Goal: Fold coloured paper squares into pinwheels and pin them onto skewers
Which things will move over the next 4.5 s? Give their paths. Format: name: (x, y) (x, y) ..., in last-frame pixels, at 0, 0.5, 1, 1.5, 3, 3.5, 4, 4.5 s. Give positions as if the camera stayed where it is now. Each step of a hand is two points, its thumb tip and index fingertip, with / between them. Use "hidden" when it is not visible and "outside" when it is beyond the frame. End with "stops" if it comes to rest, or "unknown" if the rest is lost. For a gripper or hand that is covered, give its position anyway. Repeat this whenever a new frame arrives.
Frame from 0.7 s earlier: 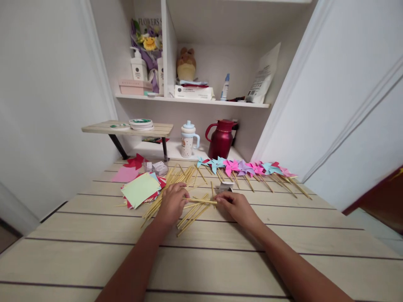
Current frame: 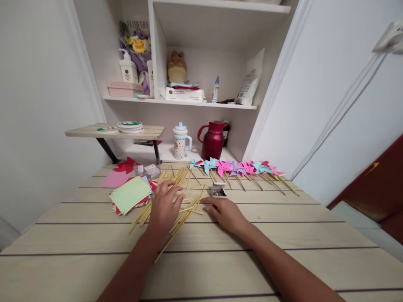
left hand: (180, 195)/(181, 190) (179, 217)/(184, 214) (180, 210)/(183, 210) (204, 209)/(211, 201) (149, 243)/(153, 229) (145, 244)/(144, 224) (130, 212)/(128, 195) (123, 204)/(126, 199)
right hand: (207, 208)/(201, 203) (206, 202)/(206, 207) (219, 188)/(219, 196) (228, 181)/(228, 190) (200, 198)/(199, 203) (191, 212)/(178, 203) (217, 212)/(208, 210) (215, 213)/(204, 213)

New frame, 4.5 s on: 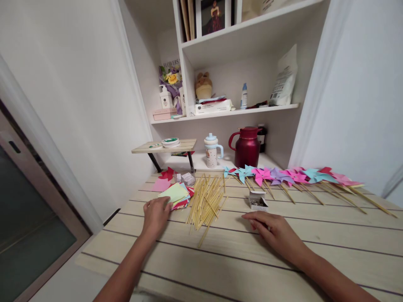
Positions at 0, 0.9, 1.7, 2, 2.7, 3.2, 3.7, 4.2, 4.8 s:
light green paper square: (174, 194) (174, 198) (175, 199) (176, 198) (175, 195) (173, 197) (173, 198) (180, 196) (261, 207)
left hand: (169, 203)/(170, 200) (168, 199)/(169, 200) (169, 200)/(170, 205) (174, 206)/(172, 194) (171, 205)/(169, 193) (167, 209)/(170, 210) (167, 213)/(171, 206) (175, 191)/(176, 195) (253, 196)/(251, 199)
right hand: (254, 221)/(242, 220) (252, 225)/(241, 225) (254, 227)/(241, 226) (254, 227)/(241, 226) (258, 224)/(244, 223) (257, 226)/(244, 224) (257, 226)/(243, 224) (258, 214)/(247, 203) (288, 188)/(269, 188)

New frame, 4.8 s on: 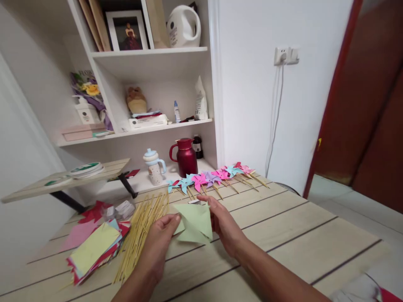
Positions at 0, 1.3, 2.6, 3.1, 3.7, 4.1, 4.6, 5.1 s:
light green paper square: (194, 223) (193, 229) (171, 220) (177, 220) (182, 222) (183, 224) (183, 226) (185, 238)
left hand: (182, 216)/(183, 218) (183, 226)/(191, 224) (164, 217)/(172, 210) (170, 220)/(176, 211) (179, 222)/(187, 217) (185, 228)/(188, 236) (188, 228)/(189, 230) (186, 234)/(187, 235)
right hand: (206, 198)/(197, 200) (199, 217)/(197, 206) (191, 242)/(178, 234) (189, 230)/(189, 234) (187, 231)/(192, 239) (189, 230)/(194, 241) (191, 230)/(196, 235) (193, 224)/(198, 194)

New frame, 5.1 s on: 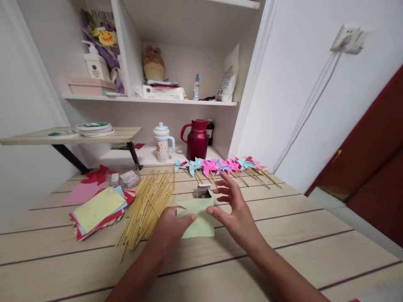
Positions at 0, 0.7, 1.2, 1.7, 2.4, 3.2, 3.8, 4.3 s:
light green paper square: (197, 217) (212, 204) (207, 209) (205, 210) (206, 212) (203, 205) (201, 206) (199, 207)
left hand: (198, 213)/(196, 214) (203, 211)/(203, 198) (205, 210)/(206, 204) (203, 208)/(203, 207) (204, 209)/(201, 209) (206, 205)/(207, 201) (201, 206)/(204, 215) (201, 208)/(195, 221)
right hand: (208, 206)/(218, 177) (221, 191)/(221, 194) (214, 197)/(214, 200) (212, 199)/(214, 204) (208, 206)/(211, 209) (207, 202)/(209, 204) (205, 202)/(206, 207) (202, 206)/(202, 214)

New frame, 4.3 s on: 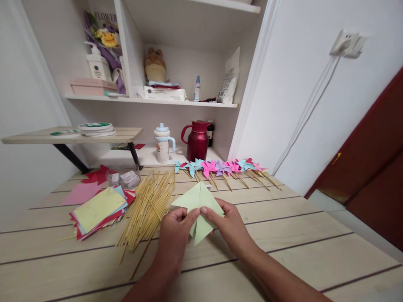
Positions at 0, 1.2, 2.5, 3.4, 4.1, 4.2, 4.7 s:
light green paper square: (199, 208) (202, 205) (199, 207) (179, 199) (189, 199) stops
left hand: (201, 209)/(195, 222) (200, 207)/(199, 216) (202, 206)/(202, 213) (181, 198)/(182, 201) (191, 203)/(192, 211) stops
right hand: (202, 207)/(202, 215) (206, 202)/(205, 213) (203, 205)/(203, 213) (201, 220)/(193, 204) (202, 210)/(204, 218) (202, 210)/(205, 218) (201, 213)/(206, 221)

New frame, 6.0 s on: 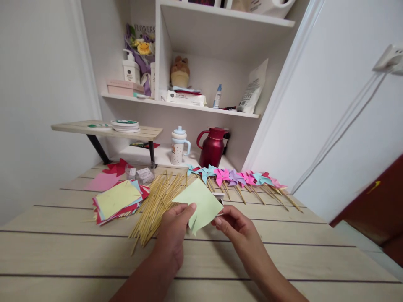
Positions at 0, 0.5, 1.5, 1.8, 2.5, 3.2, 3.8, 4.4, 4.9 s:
light green paper square: (198, 204) (196, 205) (207, 206) (208, 206) (210, 209) (220, 218) (210, 194) (206, 200) (208, 199)
left hand: (199, 204)/(198, 208) (197, 203)/(196, 209) (209, 209)/(209, 217) (210, 211)/(209, 218) (208, 213)/(206, 221) (216, 216)/(214, 220) (206, 202)/(197, 185) (207, 201)/(202, 190) (208, 205)/(204, 200)
right hand: (216, 218)/(216, 218) (220, 217)/(221, 199) (216, 217)/(219, 224) (217, 216)/(222, 225) (215, 218)/(224, 191) (220, 216)/(220, 209) (215, 190)/(211, 186) (208, 198)/(206, 194) (209, 198)/(208, 195)

